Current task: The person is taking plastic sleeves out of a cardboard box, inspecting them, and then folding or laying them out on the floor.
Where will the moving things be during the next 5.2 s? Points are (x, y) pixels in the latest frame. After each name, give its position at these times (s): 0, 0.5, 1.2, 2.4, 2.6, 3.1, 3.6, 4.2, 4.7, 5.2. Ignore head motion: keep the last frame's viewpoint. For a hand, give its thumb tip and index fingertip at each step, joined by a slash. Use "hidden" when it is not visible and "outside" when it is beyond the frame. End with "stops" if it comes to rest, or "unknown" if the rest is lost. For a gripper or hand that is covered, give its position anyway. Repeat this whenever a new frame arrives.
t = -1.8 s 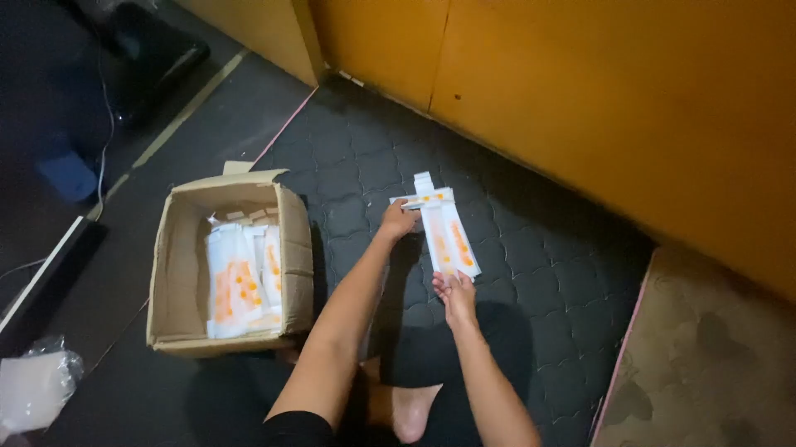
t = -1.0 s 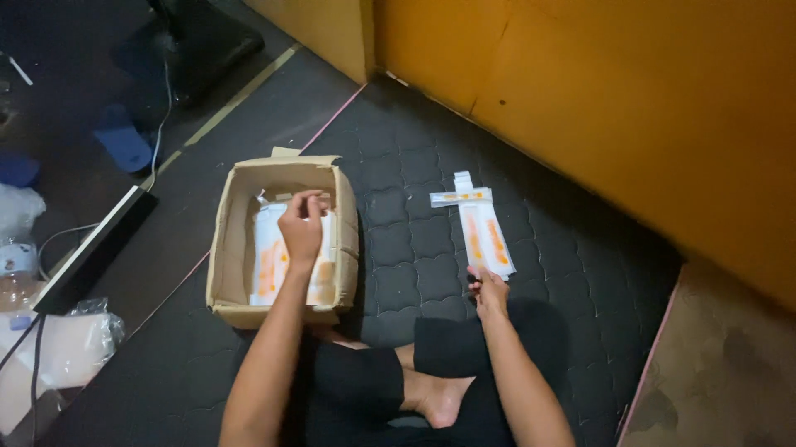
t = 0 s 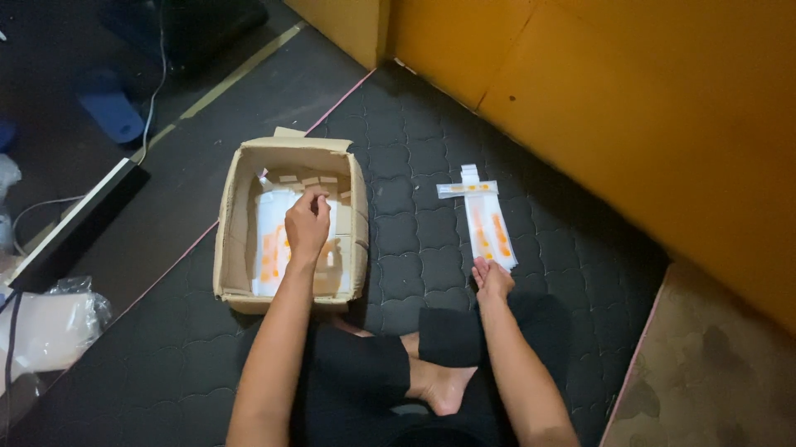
left hand: (321, 199)/(328, 198) (323, 202)/(330, 201) (472, 220)/(476, 210) (460, 204)/(461, 187) (459, 209)/(462, 189) (469, 174)/(462, 164) (472, 187)/(462, 178) (475, 186)/(460, 175) (469, 167)/(462, 154) (315, 198)/(314, 199)
right hand: (493, 261)/(494, 260) (485, 262)/(506, 268) (474, 256)/(479, 234) (475, 246)/(480, 225) (475, 245)/(479, 222) (492, 287)/(483, 289) (492, 256)/(486, 258) (499, 251)/(490, 254) (499, 255)/(503, 249) (353, 223)/(351, 208)

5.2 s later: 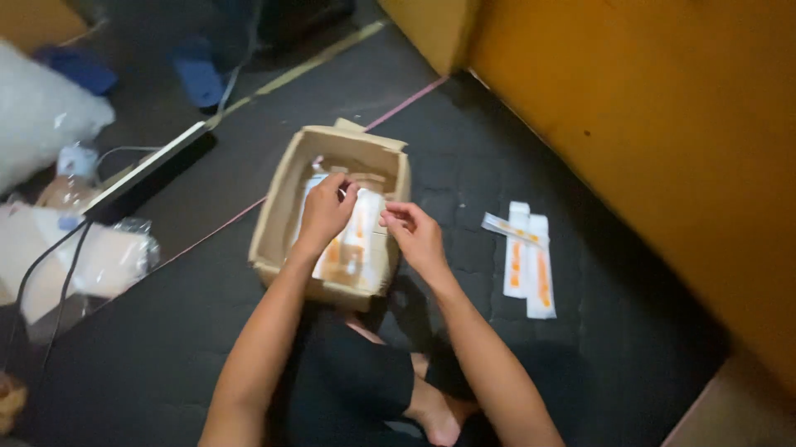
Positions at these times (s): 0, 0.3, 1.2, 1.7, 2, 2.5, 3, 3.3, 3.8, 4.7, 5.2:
clear plastic sleeve with orange print: hidden hidden (355, 198) (389, 204) (440, 240) (475, 243) (478, 258) (476, 270) (472, 263) (480, 255) (475, 256)
left hand: (355, 189)/(354, 190) (326, 201)/(329, 201) (340, 215)/(338, 212) (387, 196)/(389, 204) (448, 219)/(447, 223) (486, 228)/(484, 230) (458, 228)/(456, 227) (429, 253)/(428, 254) (419, 253)/(414, 257) (432, 248)/(430, 251) (425, 245)/(427, 241)
right hand: (386, 220)/(387, 205) (345, 224)/(347, 215) (368, 218)/(371, 224) (391, 220)/(389, 228) (423, 280)/(418, 276) (455, 318)/(470, 305) (502, 300)/(501, 300) (529, 291)/(529, 286) (528, 276)/(525, 271) (536, 264)/(534, 261) (528, 265)/(528, 263)

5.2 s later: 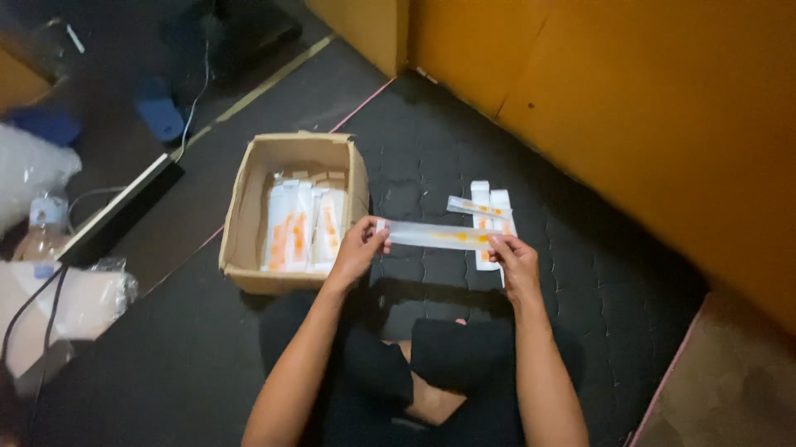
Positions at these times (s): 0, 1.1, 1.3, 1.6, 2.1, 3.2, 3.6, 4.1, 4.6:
clear plastic sleeve with orange print: (438, 236) (442, 260) (438, 259) (438, 263) (452, 278) (439, 251) (439, 258) (436, 259) (446, 272)
left hand: (387, 230)/(389, 227) (392, 259)/(395, 249) (388, 258)/(389, 252) (381, 262)/(386, 258) (405, 267)/(411, 262) (384, 243)/(390, 239) (385, 252)/(395, 255) (379, 254)/(390, 256) (401, 302)/(406, 302)
right hand: (490, 238)/(491, 237) (492, 253)/(489, 250) (491, 258)/(489, 257) (494, 261)/(494, 259) (512, 251)/(514, 247) (492, 258)/(492, 253) (488, 257)/(489, 253) (483, 258)/(485, 255) (487, 236)/(489, 233)

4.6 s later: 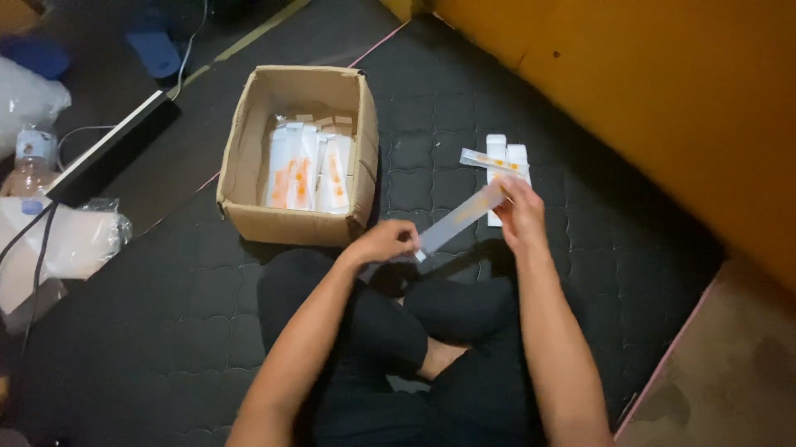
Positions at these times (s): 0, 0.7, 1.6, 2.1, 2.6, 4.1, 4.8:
clear plastic sleeve with orange print: (460, 217) (445, 219) (441, 206) (440, 208) (443, 200) (449, 222) (452, 226)
left hand: (412, 246)/(417, 248) (440, 176)/(444, 176) (443, 147)/(442, 152) (442, 150)/(443, 157) (448, 142)/(449, 144) (436, 277)/(436, 257) (439, 283)/(444, 270)
right hand: (505, 179)/(506, 177) (444, 180)/(444, 183) (439, 252)/(428, 250) (438, 251)/(427, 249) (441, 251)/(425, 243) (455, 188)/(473, 157) (459, 185)/(463, 180)

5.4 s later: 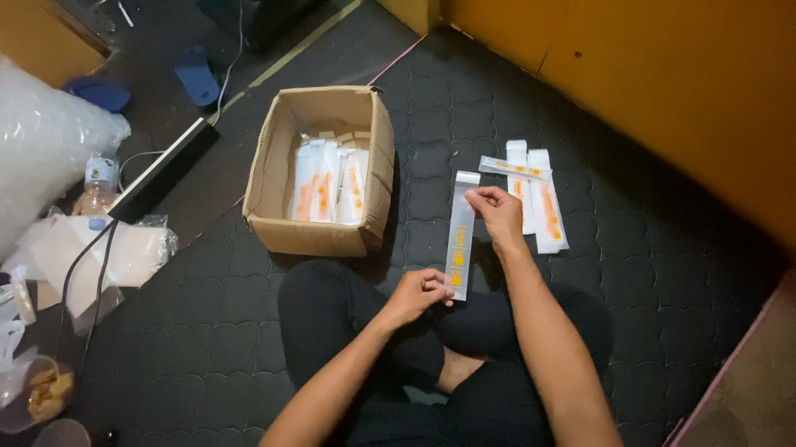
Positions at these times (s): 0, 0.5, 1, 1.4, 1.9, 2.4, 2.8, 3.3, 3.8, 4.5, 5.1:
clear plastic sleeve with orange print: (461, 236) (467, 222) (467, 224) (445, 184) (461, 206) (460, 217) (458, 217) (456, 217) (454, 217) (459, 225) (452, 223)
left hand: (448, 294)/(452, 282) (455, 249)/(451, 236) (455, 177)/(454, 178) (403, 154)/(402, 156) (407, 200)/(404, 201) (409, 212)/(408, 217) (405, 213)/(406, 214) (404, 212)/(404, 212) (403, 212)/(403, 213) (408, 220)/(408, 223) (411, 241)/(412, 239)
right hand: (468, 194)/(472, 189) (469, 192)/(467, 189) (461, 198)/(462, 195) (472, 202)/(474, 198) (520, 209)/(523, 204) (525, 216)/(530, 211) (519, 218)/(525, 211) (514, 219)/(521, 213) (514, 219)/(520, 213) (485, 225)/(497, 223) (506, 200)/(508, 200)

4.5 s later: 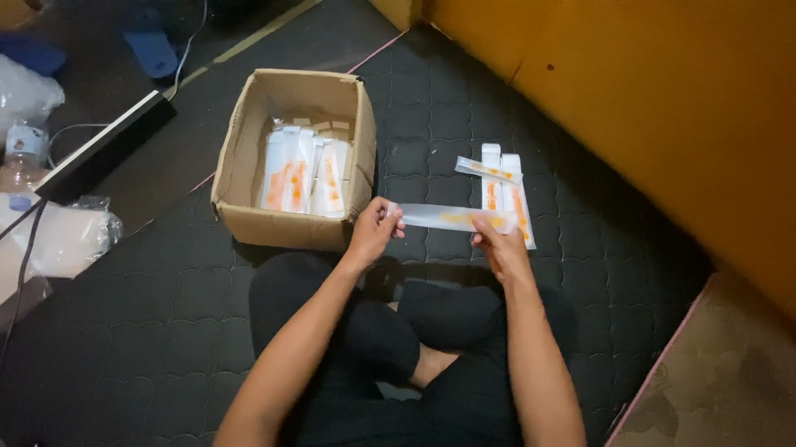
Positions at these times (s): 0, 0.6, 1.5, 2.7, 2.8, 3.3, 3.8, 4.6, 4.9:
clear plastic sleeve with orange print: (449, 219) (443, 217) (438, 218) (445, 228) (445, 229) (445, 225) (438, 213) (445, 229) (449, 243)
left hand: (399, 212)/(398, 215) (401, 233)/(402, 231) (427, 269)/(425, 268) (432, 279)/(431, 279) (432, 279)/(431, 278) (423, 238)/(427, 239) (426, 168)/(432, 163) (445, 176)/(437, 169) (463, 194)/(460, 186)
right hand: (475, 219)/(484, 218) (495, 196)/(496, 197) (444, 168)/(458, 164) (465, 188)/(456, 169) (465, 186)/(457, 167) (470, 215)/(474, 199) (449, 266)/(451, 238) (451, 252)/(465, 231) (469, 232)/(456, 226)

